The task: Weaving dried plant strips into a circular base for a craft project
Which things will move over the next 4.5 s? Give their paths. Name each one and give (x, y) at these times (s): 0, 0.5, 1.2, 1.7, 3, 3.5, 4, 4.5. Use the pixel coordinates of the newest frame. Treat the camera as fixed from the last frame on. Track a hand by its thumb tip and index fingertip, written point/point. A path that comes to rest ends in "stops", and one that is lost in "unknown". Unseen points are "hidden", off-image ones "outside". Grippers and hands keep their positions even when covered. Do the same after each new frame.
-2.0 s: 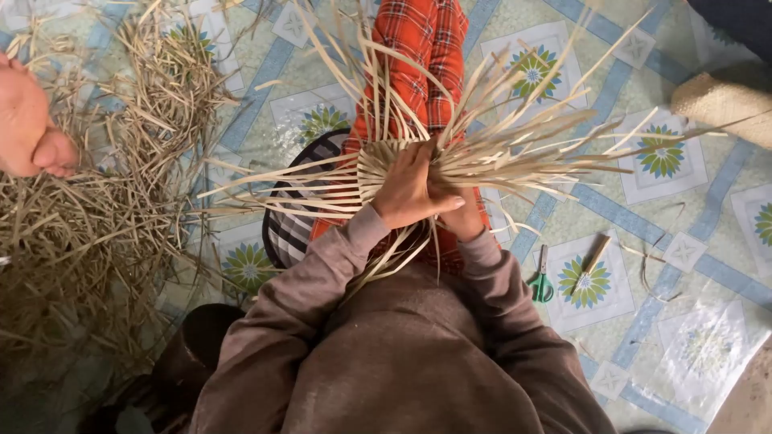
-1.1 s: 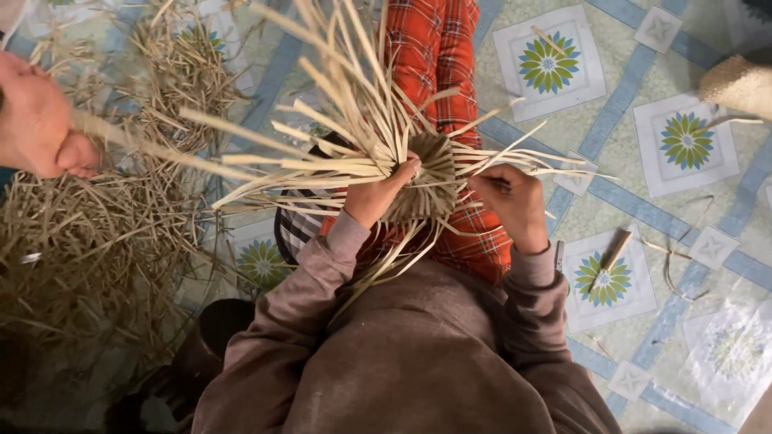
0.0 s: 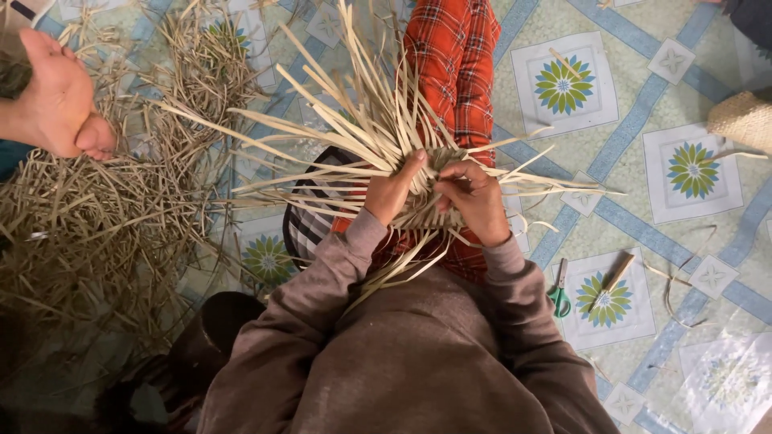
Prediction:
left hand: (434, 176)/(413, 171) (426, 171)/(402, 180) (435, 178)/(425, 162) (457, 179)/(442, 148) (458, 190)/(441, 154) (348, 188)/(344, 167) (372, 216)/(378, 222) (384, 210)/(362, 169)
right hand: (438, 183)/(443, 176) (440, 181)/(433, 174) (445, 181)/(444, 176) (449, 162)/(450, 161) (507, 125)/(511, 123) (451, 214)/(457, 212) (421, 210)/(415, 194) (418, 223)/(413, 204)

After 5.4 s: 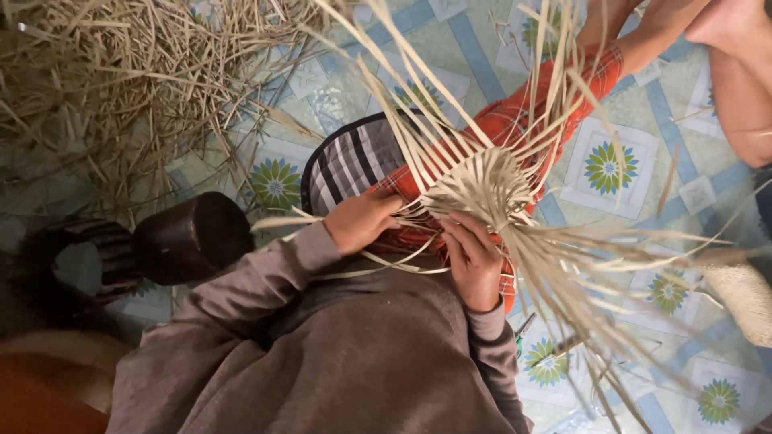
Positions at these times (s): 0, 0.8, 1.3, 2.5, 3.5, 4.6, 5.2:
left hand: (391, 221)/(404, 205) (409, 184)/(403, 179) (423, 194)/(414, 191) (440, 166)/(457, 159) (376, 201)/(391, 169) (435, 167)/(461, 160) (440, 155)/(469, 147)
right hand: (444, 230)/(443, 217) (439, 226)/(437, 215) (440, 213)/(442, 194) (441, 212)/(432, 191) stops

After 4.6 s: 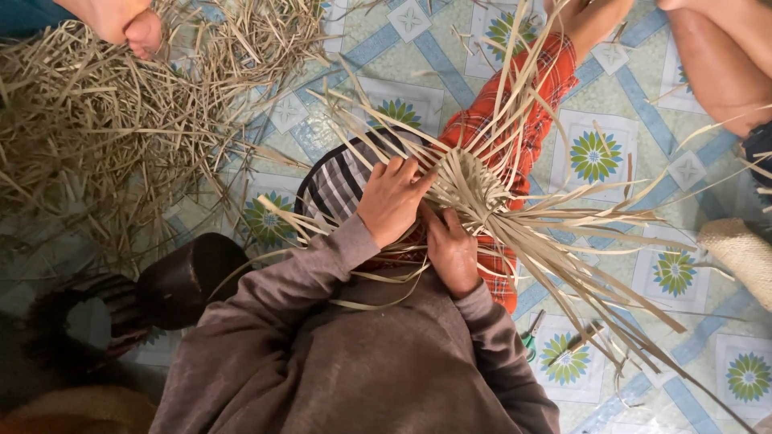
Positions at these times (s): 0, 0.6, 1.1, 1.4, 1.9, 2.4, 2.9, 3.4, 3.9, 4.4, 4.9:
left hand: (416, 181)/(439, 171) (419, 169)/(445, 158) (401, 187)/(394, 182) (406, 209)/(401, 210) (409, 197)/(405, 194) (441, 189)/(433, 186) (440, 199)/(438, 192) (370, 140)/(401, 166) (322, 183)/(336, 192) (424, 183)/(405, 171) (410, 171)/(409, 173)

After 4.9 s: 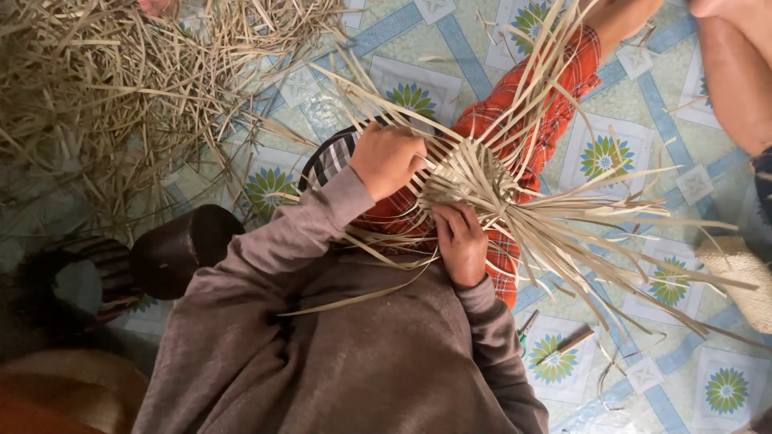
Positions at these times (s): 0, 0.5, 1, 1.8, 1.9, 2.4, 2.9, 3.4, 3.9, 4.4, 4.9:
left hand: (422, 158)/(421, 160) (417, 160)/(416, 165) (457, 203)/(479, 156) (415, 168)/(410, 177) (426, 171)/(416, 179) (430, 164)/(423, 170) (442, 145)/(427, 155) (445, 134)/(434, 129) (423, 90)/(408, 87) (314, 58)/(237, 41) (407, 176)/(427, 177)
right hand: (435, 210)/(433, 207) (435, 209)/(432, 203) (438, 201)/(442, 174) (464, 205)/(474, 176) (456, 206)/(456, 183) (443, 198)/(435, 186) (442, 195)/(435, 186) (439, 190)/(435, 179) (413, 192)/(445, 156) (448, 184)/(462, 153) (447, 186)/(444, 164)

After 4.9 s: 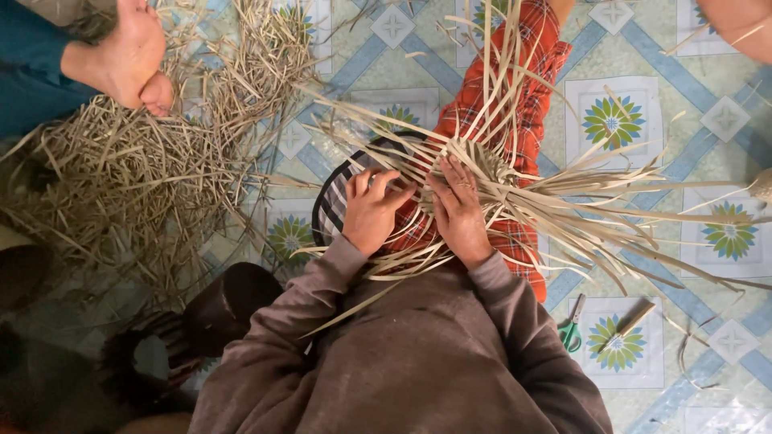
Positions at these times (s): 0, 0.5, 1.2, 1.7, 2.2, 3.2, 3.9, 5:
left hand: (397, 194)/(415, 190) (404, 172)/(422, 172) (409, 147)/(431, 143) (390, 149)/(420, 129) (402, 192)/(405, 191) (416, 206)/(412, 207) stops
right hand: (435, 193)/(425, 174) (435, 194)/(433, 167) (434, 194)/(426, 178) (432, 196)/(426, 176) (448, 199)/(433, 195) (427, 202)/(426, 192) (421, 196)/(440, 170) (430, 202)/(427, 194)

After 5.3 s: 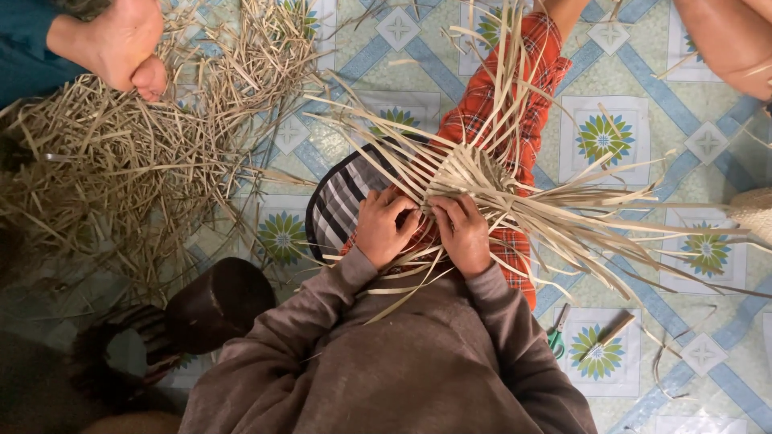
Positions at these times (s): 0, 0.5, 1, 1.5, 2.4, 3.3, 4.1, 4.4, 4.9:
left hand: (418, 209)/(411, 212) (441, 186)/(440, 169) (434, 168)/(433, 160) (414, 164)/(413, 162) (418, 176)/(418, 173) (424, 171)/(418, 172) (408, 202)/(404, 200) (412, 206)/(408, 203) (421, 203)/(416, 198)
right hand: (431, 205)/(429, 197) (438, 206)/(436, 200) (435, 206)/(432, 195) (442, 206)/(454, 175) (441, 207)/(451, 177) (441, 206)/(452, 178) (440, 206)/(454, 173) (443, 205)/(462, 170) (441, 202)/(454, 171)

